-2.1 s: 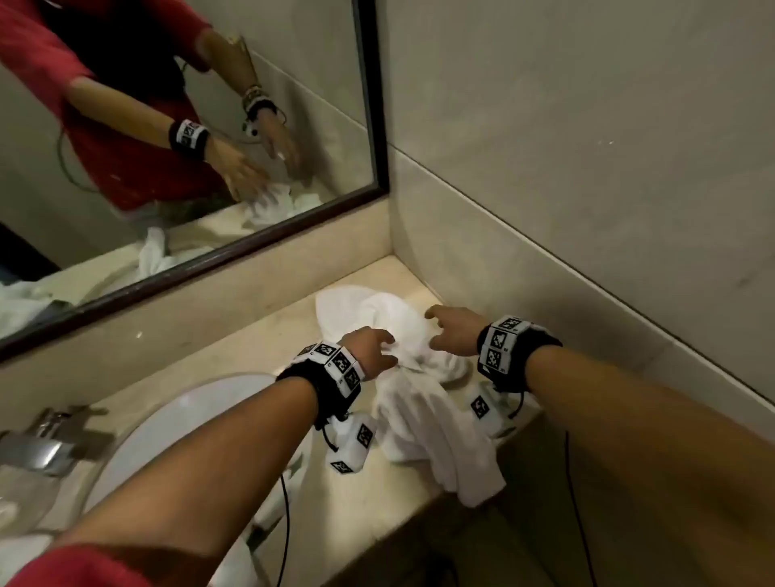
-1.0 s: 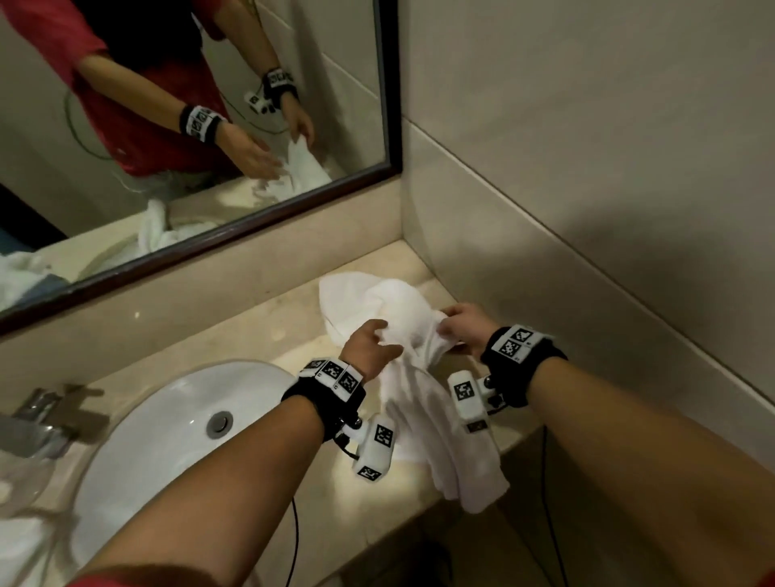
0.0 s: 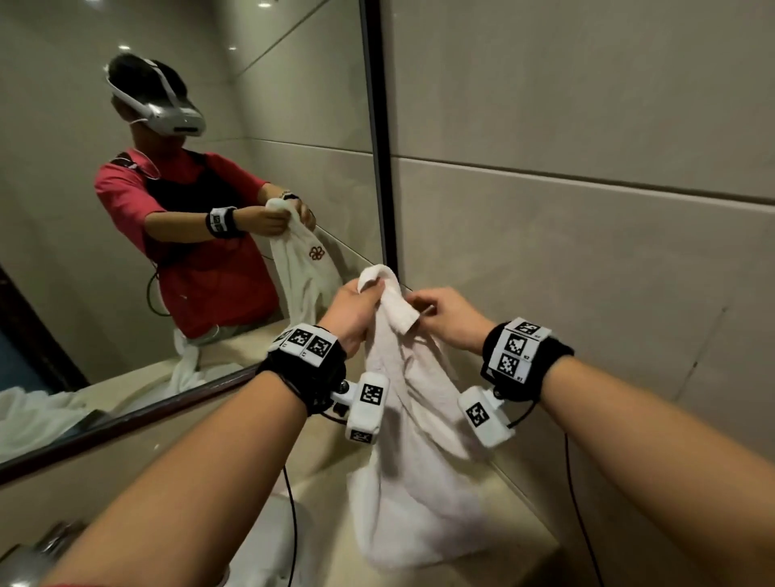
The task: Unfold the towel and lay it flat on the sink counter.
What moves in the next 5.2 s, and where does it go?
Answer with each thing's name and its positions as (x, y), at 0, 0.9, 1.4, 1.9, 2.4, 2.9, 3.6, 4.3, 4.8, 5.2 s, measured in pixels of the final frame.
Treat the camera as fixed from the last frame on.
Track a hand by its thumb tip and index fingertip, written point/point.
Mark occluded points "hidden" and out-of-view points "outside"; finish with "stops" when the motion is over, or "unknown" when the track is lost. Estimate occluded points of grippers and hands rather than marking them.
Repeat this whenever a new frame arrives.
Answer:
white towel with red flower logo: (414, 430) (406, 430) (412, 412) (404, 418) (380, 426) (350, 483) outside outside outside (401, 513)
left hand: (383, 284)/(391, 287) (375, 273)/(388, 286) (412, 310)/(399, 294) (386, 274)/(390, 272) (323, 276)/(328, 286) (299, 331)/(301, 343) (419, 380)/(433, 366) (293, 443)/(301, 448) (299, 448)/(311, 435) (298, 404)/(305, 406)
right hand: (403, 322)/(396, 303) (389, 337)/(385, 313) (407, 266)/(398, 259) (419, 354)/(415, 348) (399, 304)/(416, 315) (435, 361)/(423, 370) (700, 352)/(619, 327) (509, 514)/(505, 506) (504, 428)/(491, 427) (437, 348)/(428, 349)

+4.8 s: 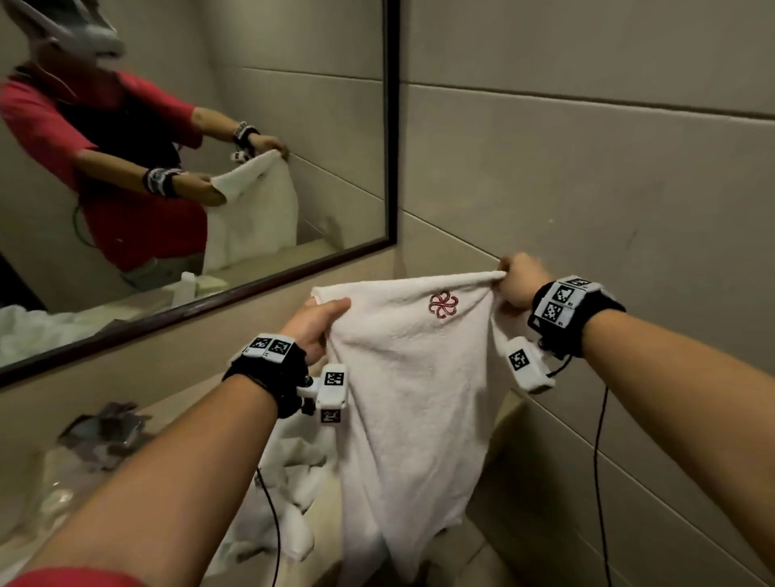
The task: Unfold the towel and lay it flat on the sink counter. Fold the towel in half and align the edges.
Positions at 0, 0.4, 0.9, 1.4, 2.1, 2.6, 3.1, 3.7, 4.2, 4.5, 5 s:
white towel with red flower logo: (414, 411) (418, 371) (395, 371) (398, 402) (392, 396) stops
left hand: (351, 307)/(356, 301) (329, 293)/(331, 299) (282, 316)/(290, 323) (280, 354)/(285, 348) (340, 354)/(326, 342) (341, 355)/(323, 339) (340, 347)/(322, 334) (334, 381)/(324, 359) (374, 442)/(372, 410) (362, 478)/(369, 427) (349, 454)/(352, 431)
right hand: (502, 290)/(493, 290) (441, 251)/(433, 252) (388, 271)/(383, 272) (390, 339)/(379, 322) (392, 335)/(390, 320) (387, 330)/(386, 314) (390, 330)/(388, 312) (397, 369)/(405, 344) (438, 452)/(453, 430) (441, 468)/(452, 443) (432, 493)/(449, 481)

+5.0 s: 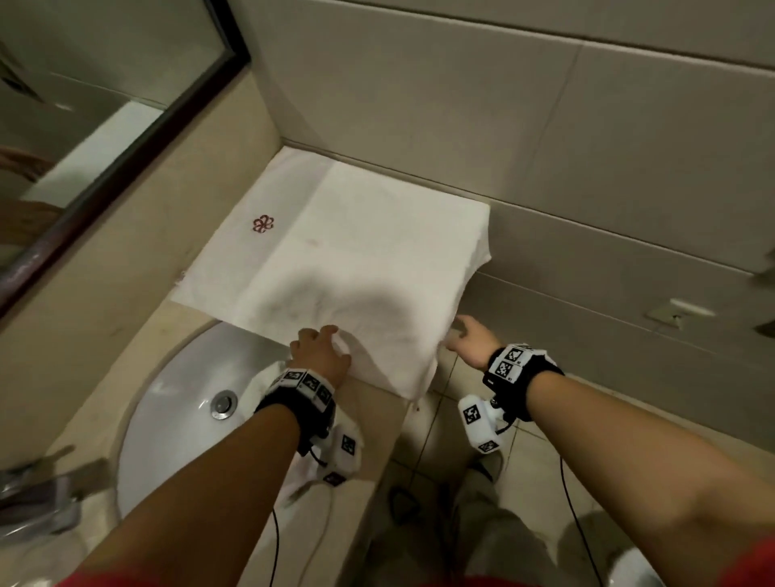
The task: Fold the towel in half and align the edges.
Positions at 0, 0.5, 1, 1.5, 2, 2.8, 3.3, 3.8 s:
white towel with red flower logo: (351, 272) (349, 266) (349, 265) (349, 268) (350, 264) (371, 243) (378, 240) (387, 241)
left hand: (346, 354)/(334, 329) (330, 363)/(322, 354) (325, 358)/(327, 342) (328, 345)/(332, 339) (320, 342)/(328, 333) (355, 268)/(354, 270) (381, 237)/(373, 238) (396, 188)/(388, 193)
right hand: (447, 343)/(455, 322) (423, 388)/(424, 403) (431, 390)/(427, 395) unknown

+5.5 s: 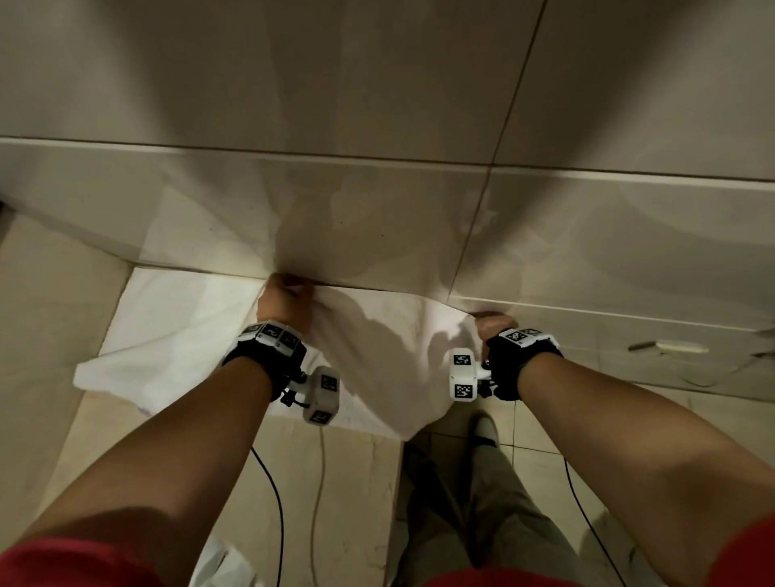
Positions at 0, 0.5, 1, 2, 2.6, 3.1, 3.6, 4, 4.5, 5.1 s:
white towel with red flower logo: (303, 345) (285, 354) (275, 351) (250, 370) (254, 363) (244, 361) (263, 348) (271, 341) (258, 340) (255, 339)
left hand: (306, 284)/(296, 281) (307, 334)/(287, 340) (302, 346)/(285, 345) (132, 412)/(145, 433) (149, 399)/(149, 402) (121, 380)/(124, 385) (92, 372)/(103, 374) (98, 371)/(102, 376) (82, 383)/(94, 393) (87, 387)/(88, 389)
right hand: (453, 335)/(463, 324) (416, 331)/(417, 336) (431, 328)/(429, 340) (210, 369)/(207, 373) (190, 398)/(179, 385) (187, 410)/(157, 384) (145, 288)/(119, 261) (174, 303)/(155, 285) (151, 304)/(139, 287) (133, 282)/(128, 277)

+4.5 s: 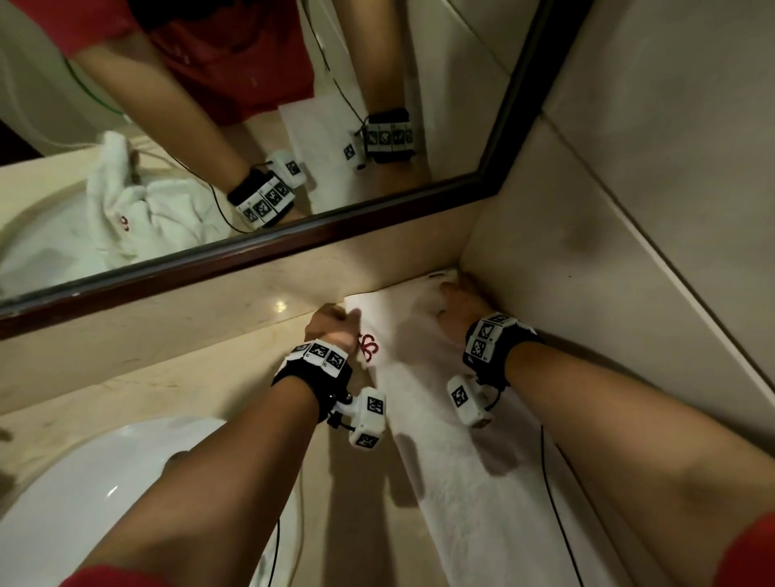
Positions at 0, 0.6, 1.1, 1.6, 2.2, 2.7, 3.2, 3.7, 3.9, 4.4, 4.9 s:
white towel with red flower logo: (470, 430) (469, 426) (464, 428) (454, 439) (454, 443) (452, 446) (447, 447) (442, 444) (434, 452) (394, 497) (407, 512)
left hand: (353, 305)/(344, 312) (348, 306)/(344, 303) (342, 306)/(343, 319) (354, 341)/(350, 347) (351, 342)/(351, 345) (370, 366)/(356, 364) (389, 413)/(370, 404) (406, 452)/(384, 463) (395, 467)/(373, 475) (346, 507)/(321, 512) (352, 543)/(336, 543)
right hand: (441, 310)/(443, 284) (450, 283)/(446, 271) (436, 287)/(430, 271) (436, 321)/(432, 305) (451, 339)/(455, 308) (476, 386)/(467, 367) (494, 437)/(480, 398) (520, 495)/(499, 442) (510, 511)/(491, 458) (463, 545)/(452, 495) (496, 542)/(486, 508)

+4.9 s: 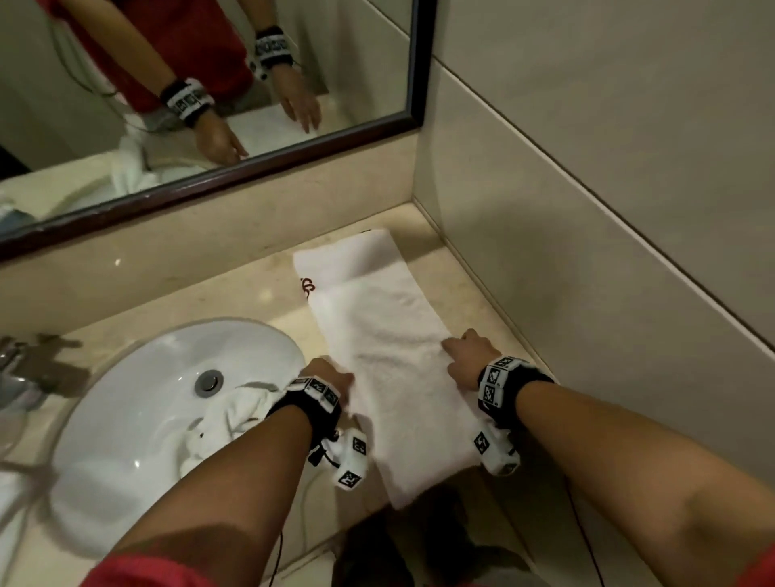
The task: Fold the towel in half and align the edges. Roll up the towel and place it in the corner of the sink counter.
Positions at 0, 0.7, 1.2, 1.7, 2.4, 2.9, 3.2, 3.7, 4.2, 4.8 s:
white towel with red flower logo: (390, 357) (394, 359) (412, 374) (407, 352) (387, 333) (380, 330) stops
left hand: (351, 376)/(340, 382) (357, 407)/(360, 415) (349, 387)/(347, 392) (315, 313)/(320, 327) (305, 271)/(306, 281) (309, 275)/(304, 277) (299, 269)/(287, 272) (319, 310)/(304, 312) (354, 385)/(349, 386) (380, 441)/(383, 447)
right hand: (455, 362)/(448, 350) (459, 376)/(467, 375) (460, 348)/(466, 331) (438, 275)/(433, 269) (397, 248)/(400, 246) (390, 253)/(395, 248) (387, 247)/(390, 233) (410, 269)/(413, 254) (458, 335)/(456, 318) (475, 380)/(473, 375)

